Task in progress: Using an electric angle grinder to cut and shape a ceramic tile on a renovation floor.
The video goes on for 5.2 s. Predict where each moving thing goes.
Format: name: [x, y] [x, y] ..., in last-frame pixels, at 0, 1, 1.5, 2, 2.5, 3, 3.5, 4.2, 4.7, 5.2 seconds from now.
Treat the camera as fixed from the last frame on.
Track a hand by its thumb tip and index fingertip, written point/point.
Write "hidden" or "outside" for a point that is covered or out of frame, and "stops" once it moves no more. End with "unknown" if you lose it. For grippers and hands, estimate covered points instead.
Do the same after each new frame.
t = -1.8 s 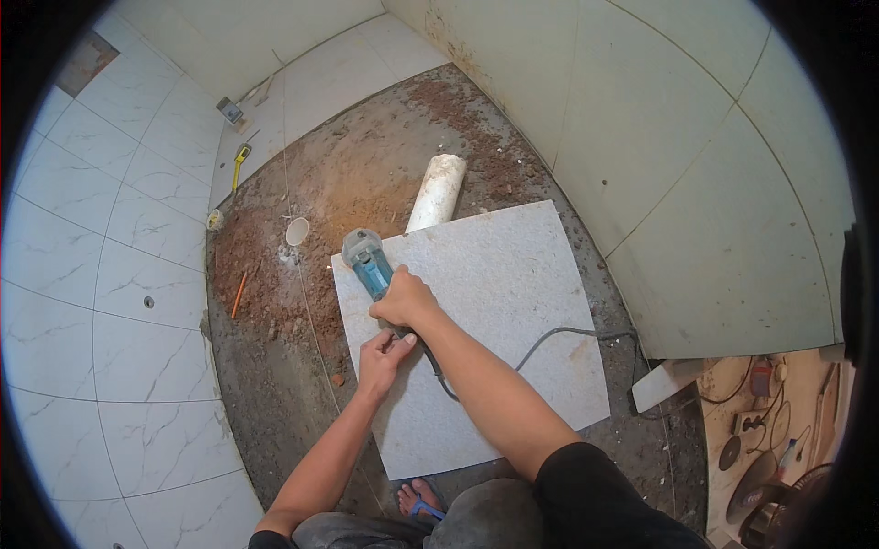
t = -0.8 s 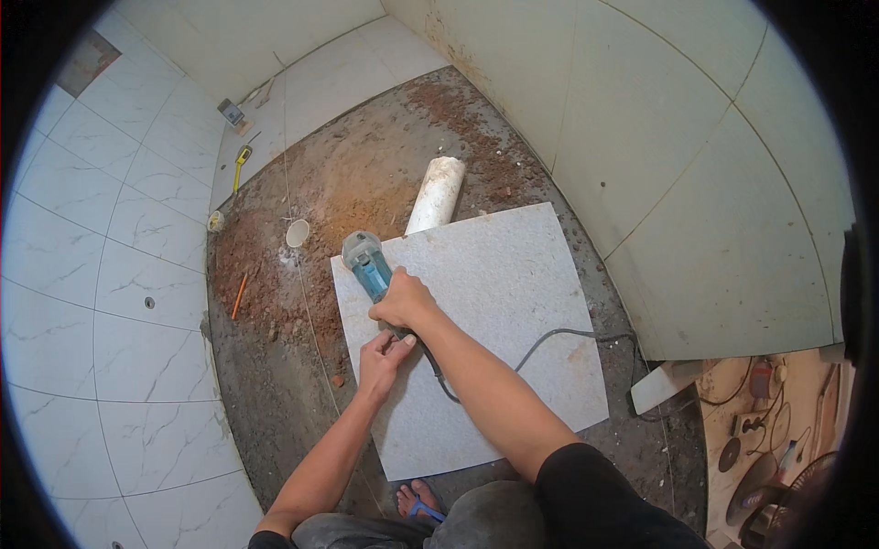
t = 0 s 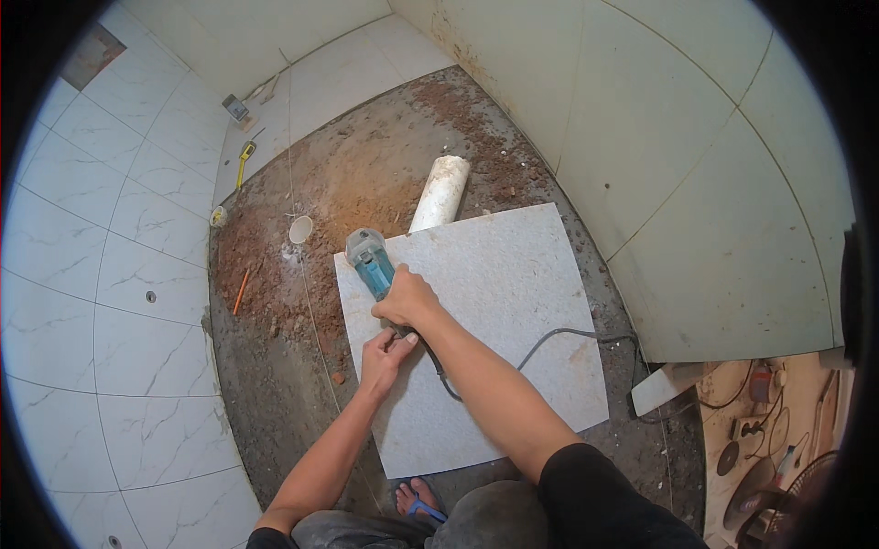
blue corded angle grinder: [376, 274] [376, 274] [376, 274] [378, 274] [377, 275] [409, 233] [409, 250] [407, 260] stops
left hand: [413, 336]/[404, 350] [414, 334]/[406, 347] [413, 334]/[408, 346] [415, 333]/[411, 345] [414, 332]/[409, 342] [447, 311]/[424, 297] [456, 312]/[432, 304] [453, 317]/[415, 303] [460, 323]/[411, 306] [459, 324]/[412, 307]
right hand: [385, 311]/[402, 282] [383, 311]/[402, 282] [384, 311]/[403, 283] [381, 311]/[404, 285] [384, 310]/[404, 281] [391, 269]/[412, 237] [402, 272]/[426, 248] [405, 278]/[426, 255] stops

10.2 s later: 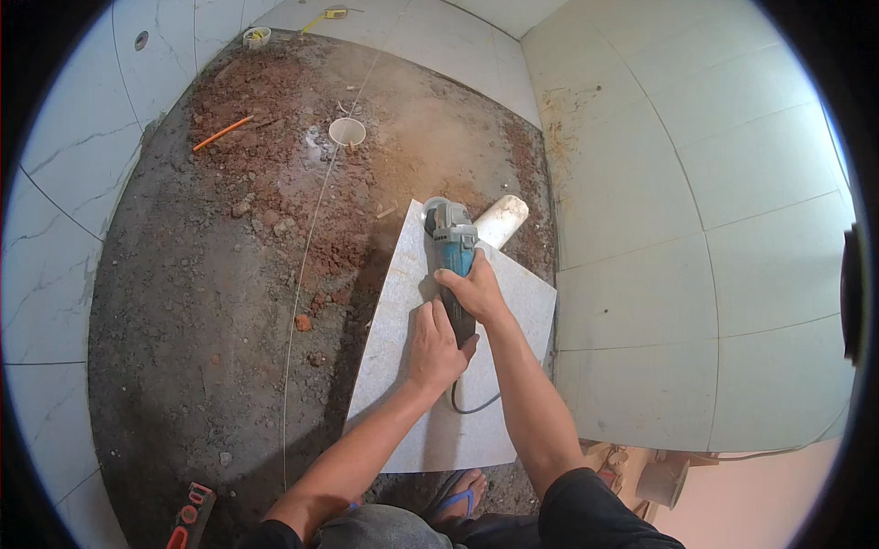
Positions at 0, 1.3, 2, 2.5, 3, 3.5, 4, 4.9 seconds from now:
blue corded angle grinder: [456, 257] [457, 253] [471, 259] [465, 261] [462, 261] [460, 258] [459, 257] [502, 237]
right hand: [438, 274]/[463, 256] [439, 269]/[465, 256] [457, 272]/[470, 258] [448, 274]/[468, 260] [446, 275]/[470, 255] [445, 275]/[468, 255] [443, 275]/[468, 255] [490, 241]/[498, 232]

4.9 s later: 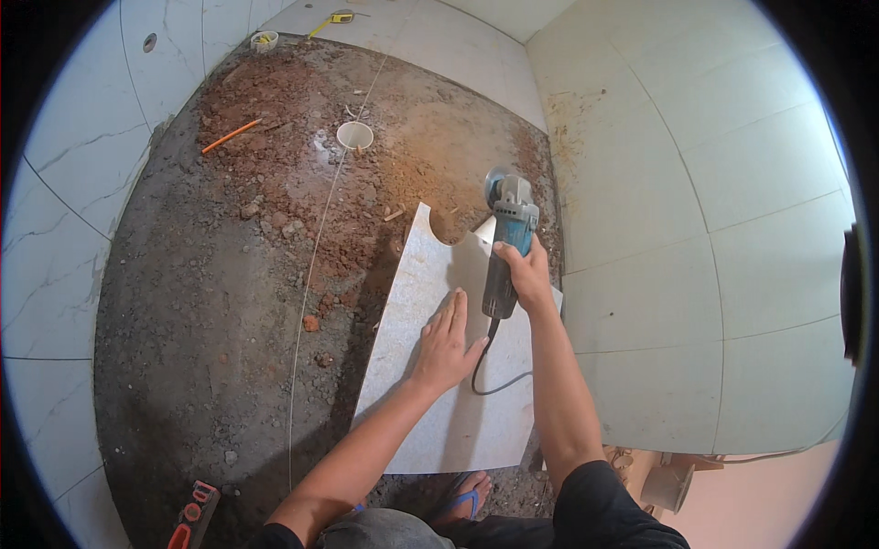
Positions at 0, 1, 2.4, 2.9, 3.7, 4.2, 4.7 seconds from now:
blue corded angle grinder: [510, 240] [426, 259] [425, 251] stops
left hand: [482, 342]/[458, 293] [432, 345]/[420, 300] [431, 336]/[411, 294] [432, 338]/[415, 299] unknown
right hand: [498, 244]/[505, 235] [416, 277]/[436, 270] [413, 267]/[434, 262] stops

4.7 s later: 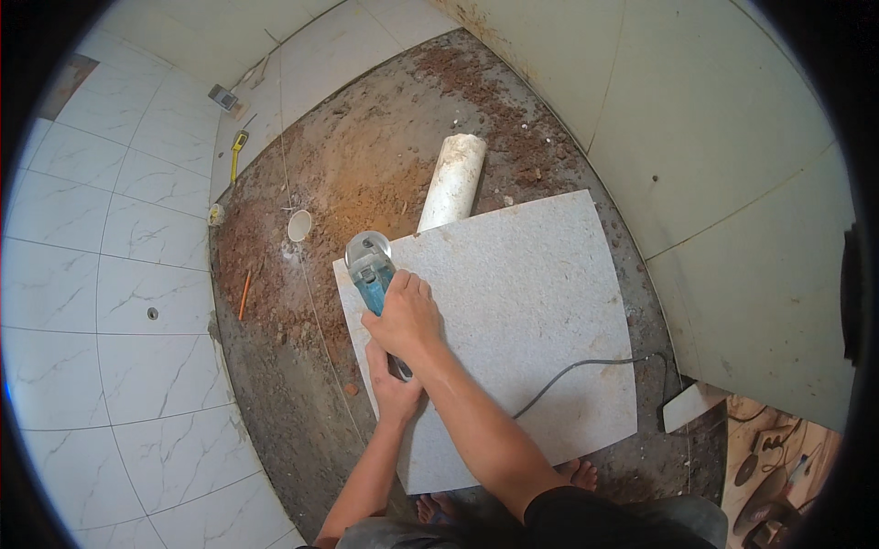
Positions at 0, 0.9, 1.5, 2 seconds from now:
blue corded angle grinder: [375, 291] [409, 280] stops
left hand: [427, 360]/[394, 333] [473, 358]/[410, 321] unknown
right hand: [372, 314]/[397, 286] [402, 308]/[426, 272] stops

